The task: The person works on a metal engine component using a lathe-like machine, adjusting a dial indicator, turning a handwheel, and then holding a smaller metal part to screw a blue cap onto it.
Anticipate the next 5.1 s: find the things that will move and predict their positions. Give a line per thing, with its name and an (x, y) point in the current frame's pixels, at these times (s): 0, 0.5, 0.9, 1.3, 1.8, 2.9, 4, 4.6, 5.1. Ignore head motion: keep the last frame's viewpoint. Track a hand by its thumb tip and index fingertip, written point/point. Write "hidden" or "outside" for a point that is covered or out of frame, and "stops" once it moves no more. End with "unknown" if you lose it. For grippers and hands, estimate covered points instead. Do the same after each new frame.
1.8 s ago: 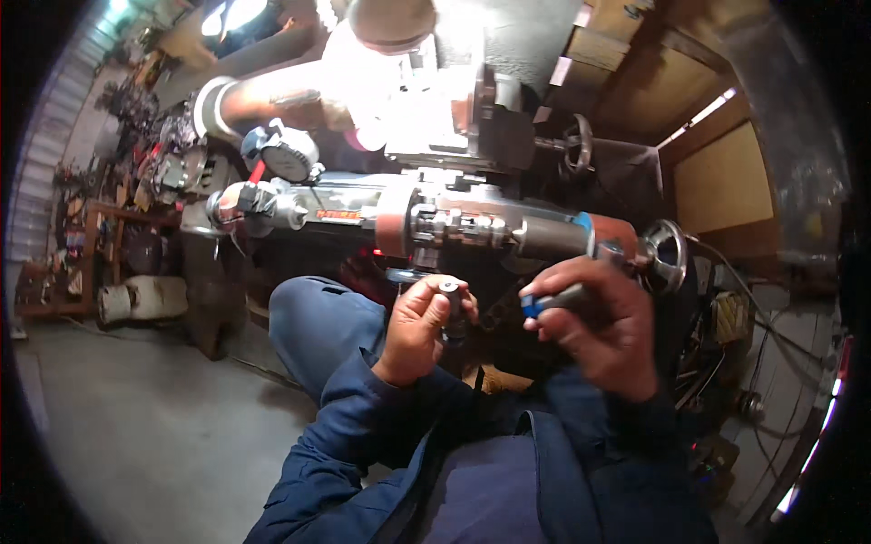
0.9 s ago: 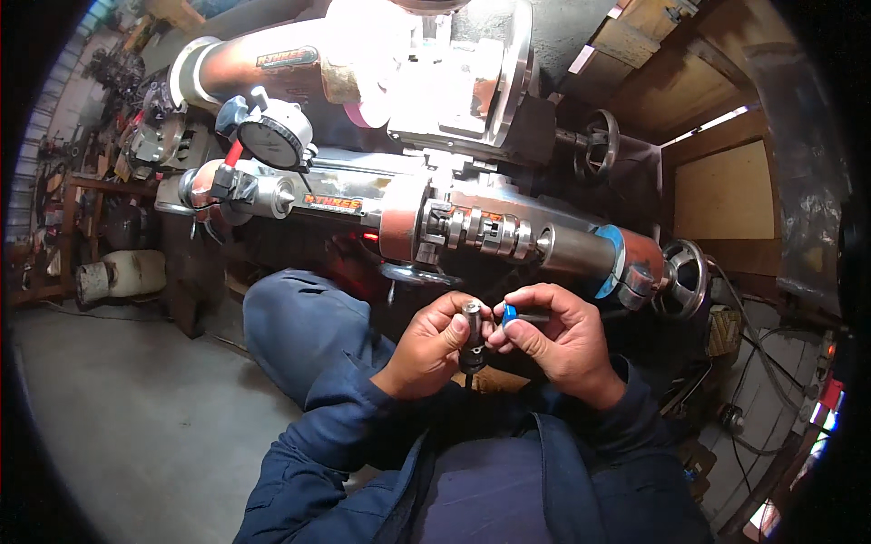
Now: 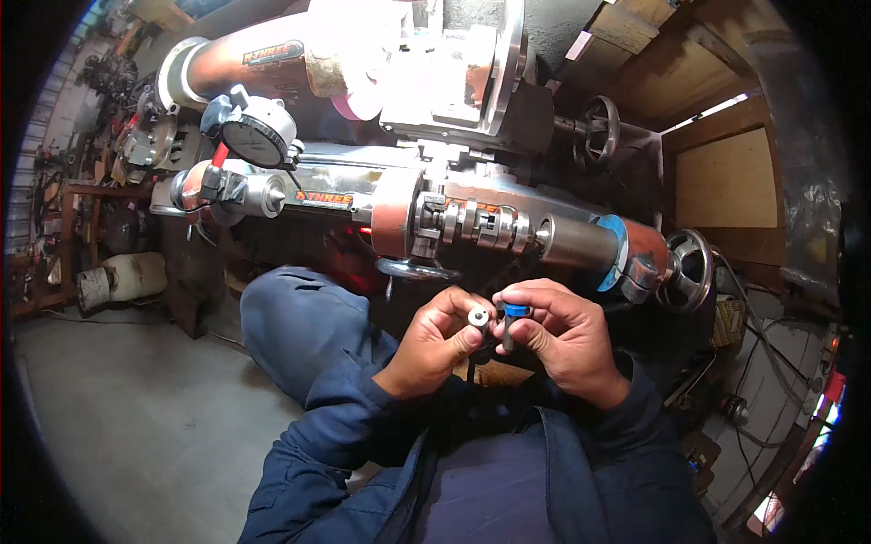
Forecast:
small steel camshaft: (479, 332) (486, 328) (480, 322) (484, 326) (483, 322) (480, 322) (489, 318) stops
left hand: (480, 332)/(481, 318) (490, 339)/(483, 320) (491, 330)/(479, 315) (492, 330)/(482, 320) (485, 324)/(476, 317) (462, 317)/(487, 308) (487, 321)/(485, 307) (494, 327)/(481, 319) (488, 322)/(481, 315)
right hand: (515, 326)/(504, 297) (506, 334)/(506, 310) (502, 338)/(506, 314) (511, 333)/(508, 319) (504, 334)/(506, 318) (501, 343)/(508, 318) (507, 330)/(513, 308) (504, 335)/(508, 315) (503, 328)/(508, 311)

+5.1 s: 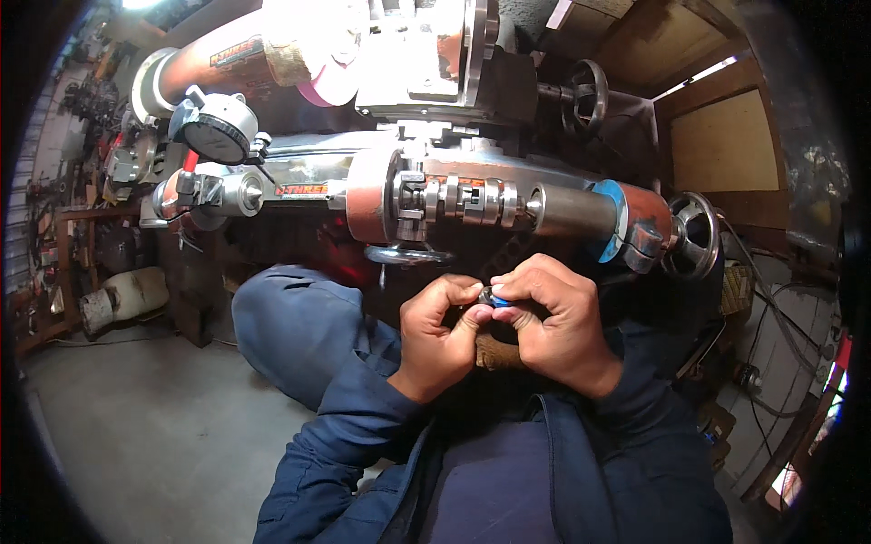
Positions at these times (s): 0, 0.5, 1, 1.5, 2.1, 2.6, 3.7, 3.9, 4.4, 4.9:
small steel camshaft: (483, 299) (485, 303) (481, 333) (486, 306) (474, 332) (477, 330) (481, 320) (484, 305) (488, 314) (482, 306)
small metal tool with blue cap: (499, 302) (504, 306) (510, 321) (504, 310) (504, 319) (508, 316) (508, 307) (504, 309) (507, 319) (499, 315)
left hand: (485, 304)/(477, 297) (491, 307)/(486, 298) (489, 311)/(486, 305) (488, 308)/(481, 299) (454, 296)/(476, 309) (456, 293)/(483, 311) (478, 309)/(473, 298) (488, 314)/(473, 298) (493, 320)/(480, 307) (485, 314)/(471, 304)
right hand: (500, 309)/(504, 291) (506, 315)/(509, 299) (511, 326)/(510, 309) (508, 315)/(512, 301) (506, 317)/(503, 302) (510, 318)/(507, 300) (502, 317)/(509, 295) (501, 318)/(508, 296) (511, 322)/(509, 308) (499, 320)/(501, 306)

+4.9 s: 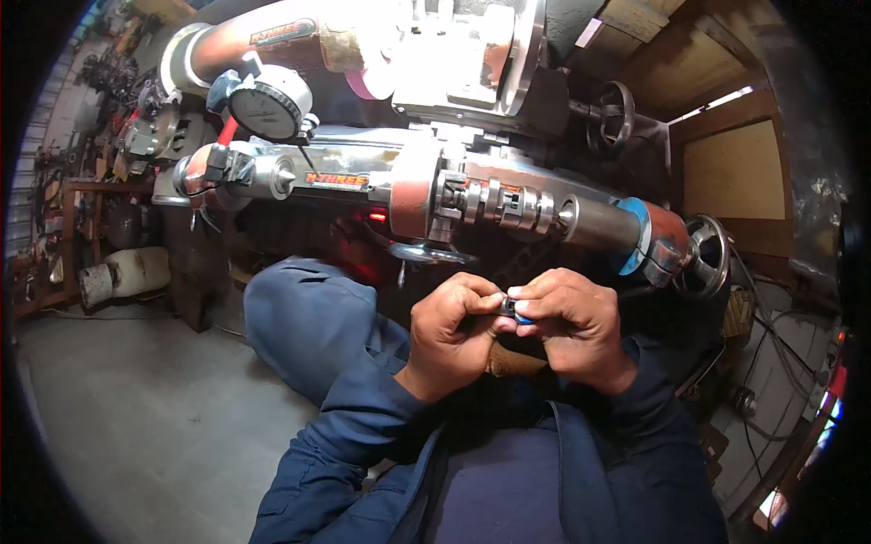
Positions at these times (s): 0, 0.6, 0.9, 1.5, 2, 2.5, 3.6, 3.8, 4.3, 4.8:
small steel camshaft: (505, 309) (494, 327) (499, 309) (503, 319) (507, 337) (501, 319) (488, 338) (488, 338) (486, 366) (467, 321)
small metal tool with blue cap: (523, 318) (528, 309) (519, 313) (520, 324) (527, 339) (515, 325) hidden hidden hidden hidden
left hand: (507, 317)/(495, 306) (490, 300)/(504, 302) (505, 319)/(499, 303) (505, 323)/(505, 316) (506, 330)/(505, 324) (503, 321)/(498, 314) (475, 304)/(495, 315) (473, 301)/(497, 313) (495, 323)/(508, 340) (460, 310)/(486, 294)
right hand: (521, 323)/(526, 309) (531, 315)/(527, 301) (524, 319)/(523, 304) (532, 326)/(525, 317) (539, 341)/(533, 333) (522, 333)/(522, 320) (538, 310)/(524, 301) (529, 318)/(506, 308) (520, 345)/(517, 331) (519, 322)/(519, 304)

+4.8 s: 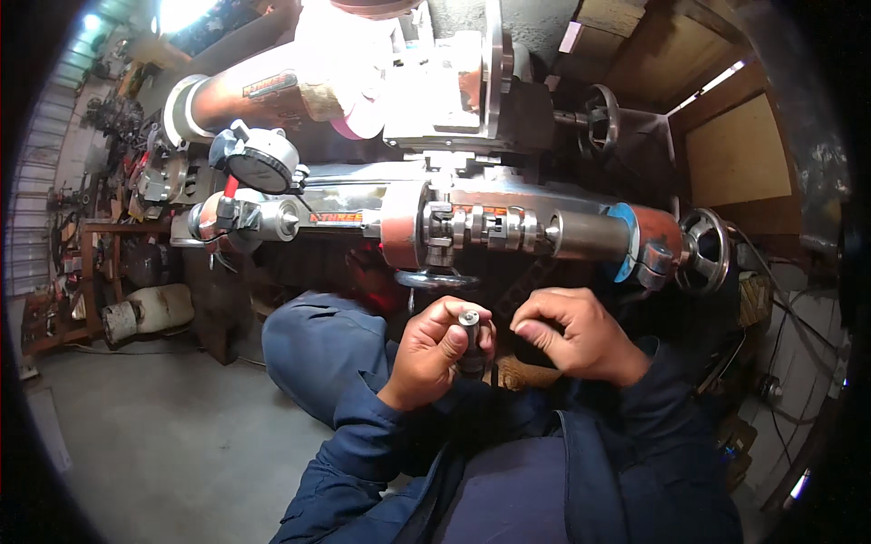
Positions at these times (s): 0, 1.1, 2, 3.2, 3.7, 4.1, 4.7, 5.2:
small steel camshaft: (470, 340) (506, 394) (507, 324) (489, 327) (492, 322) (500, 323) (502, 321) (511, 331)
small metal tool with blue cap: hidden hidden hidden hidden (555, 304) (542, 322) (519, 327) (522, 337)
left hand: (461, 331)/(487, 313) (503, 442)/(499, 428) (496, 318)/(507, 301) (470, 317)/(497, 302) (491, 321)/(505, 311) (497, 329)/(511, 312) (500, 329)/(501, 305) (506, 338)/(512, 327)
right hand: (522, 338)/(521, 320) (512, 388)/(506, 340) (523, 359)/(522, 330) (554, 302)/(547, 285) (548, 315)/(540, 280) (533, 340)/(536, 309) (515, 343)/(513, 318) (527, 339)/(516, 328)

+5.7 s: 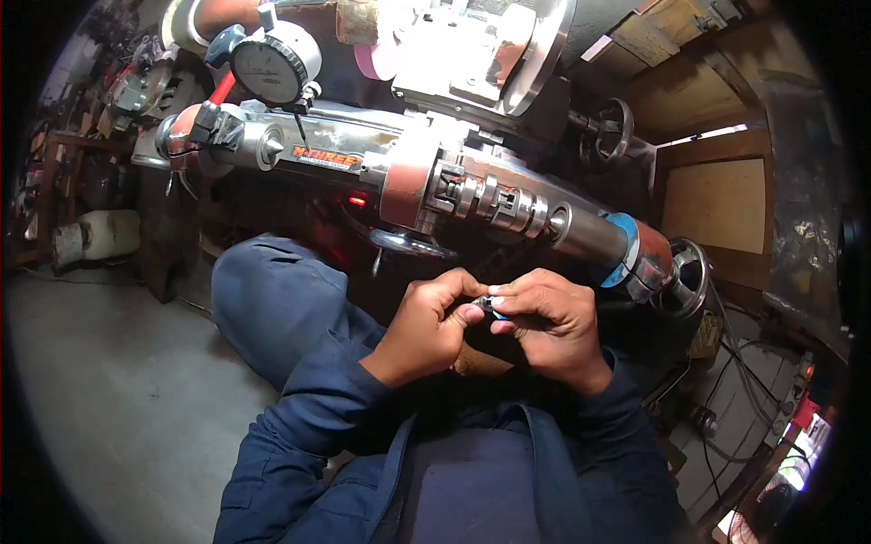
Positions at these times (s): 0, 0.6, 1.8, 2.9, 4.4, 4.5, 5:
small steel camshaft: (482, 305) (485, 298) (469, 345) (458, 327) (475, 300) stops
left hand: (477, 312)/(484, 301) (472, 303)/(477, 295) (463, 319)/(481, 326) (456, 296)/(468, 283) (474, 311)/(429, 282) (474, 312)/(429, 283) (467, 312)/(434, 277)
right hand: (496, 324)/(499, 306) (497, 314)/(506, 294) (528, 304)/(514, 295) (489, 330)/(490, 312) (493, 298)/(465, 315) (494, 299)/(464, 312) (503, 304)/(477, 286)

